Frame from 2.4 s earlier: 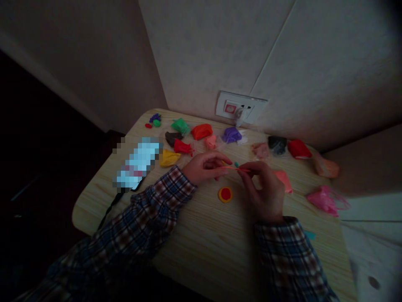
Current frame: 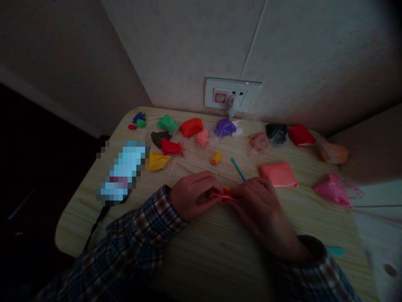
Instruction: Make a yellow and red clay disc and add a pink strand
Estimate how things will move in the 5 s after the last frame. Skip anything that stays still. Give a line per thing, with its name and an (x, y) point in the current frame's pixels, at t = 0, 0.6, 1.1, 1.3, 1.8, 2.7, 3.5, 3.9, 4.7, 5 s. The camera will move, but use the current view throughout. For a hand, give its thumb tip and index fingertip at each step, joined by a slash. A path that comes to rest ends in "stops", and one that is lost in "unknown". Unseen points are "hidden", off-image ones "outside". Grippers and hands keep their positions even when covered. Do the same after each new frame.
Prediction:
right hand: (229, 200)/(227, 199) (232, 200)/(229, 199) (234, 199)/(231, 198) (234, 199)/(233, 202) (233, 199)/(233, 200) (233, 199)/(233, 200) (234, 199)/(235, 202) (233, 198)/(233, 199) (231, 198)/(228, 197) (232, 199)/(229, 201)

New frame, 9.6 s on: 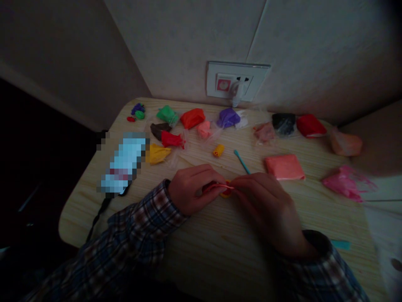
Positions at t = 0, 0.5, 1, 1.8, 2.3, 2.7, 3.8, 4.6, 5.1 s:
pink clay strand: (223, 185) (224, 185) (223, 187) (227, 244) (225, 242) (212, 256) (228, 237) (218, 239) (218, 237)
left hand: (226, 188)/(224, 188) (226, 187)/(225, 188) (226, 190)/(227, 189) (218, 257)/(223, 239) (207, 260)/(217, 244) (217, 242)/(216, 234) (220, 245)/(220, 242) (211, 246)/(213, 235) (204, 240)/(211, 233)
right hand: (235, 192)/(230, 190) (233, 192)/(230, 189) (239, 188)/(235, 178) (242, 274)/(236, 235) (233, 289)/(234, 248) (242, 251)/(241, 239) (247, 238)/(242, 226) (230, 270)/(227, 231) (232, 271)/(229, 233)

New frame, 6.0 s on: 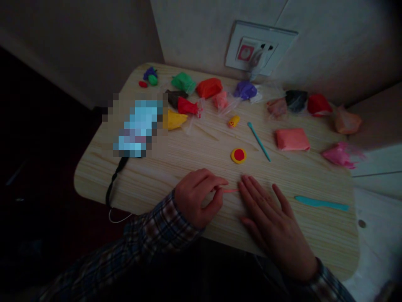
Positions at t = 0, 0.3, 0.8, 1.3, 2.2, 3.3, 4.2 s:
pink clay strand: (229, 191) (231, 189) (229, 191) (227, 188) (231, 183) (233, 179) (229, 180)
left hand: (220, 188)/(227, 186) (222, 187)/(227, 181) (220, 185)/(225, 180) (220, 185)/(226, 180) (220, 185)/(226, 180) (219, 183)/(220, 177) (220, 180)/(219, 180)
right hand: (240, 215)/(237, 185) (245, 215)/(243, 186) (242, 216)/(237, 188) (241, 215)/(237, 188) (248, 212)/(244, 185) (252, 208)/(253, 180) (242, 210)/(240, 183)

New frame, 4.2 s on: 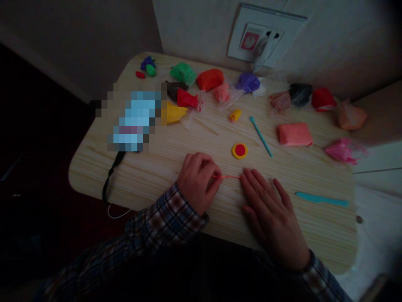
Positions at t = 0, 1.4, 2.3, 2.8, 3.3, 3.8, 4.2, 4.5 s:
pink clay strand: (231, 177) (236, 187) (236, 189) (236, 184) (236, 182) (238, 182) stops
left hand: (221, 177)/(220, 177) (230, 192)/(224, 191) (232, 191)/(226, 186) (229, 189)/(225, 186) (226, 188)/(225, 186) (224, 182)/(225, 185) stops
right hand: (243, 207)/(241, 180) (257, 200)/(249, 184) (251, 203)/(244, 184) (252, 204)/(247, 184) (247, 203)/(243, 181) (255, 201)/(250, 181) (252, 201)/(249, 179) (253, 200)/(251, 177)

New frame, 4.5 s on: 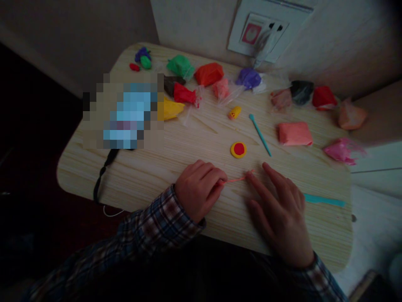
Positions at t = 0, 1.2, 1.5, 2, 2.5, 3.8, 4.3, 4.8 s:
right hand: (251, 200)/(249, 176) (258, 197)/(264, 169) (259, 194)/(258, 171) (260, 194)/(262, 168) (258, 194)/(256, 171) (251, 197)/(252, 172) (251, 197)/(251, 173) (249, 197)/(244, 175)

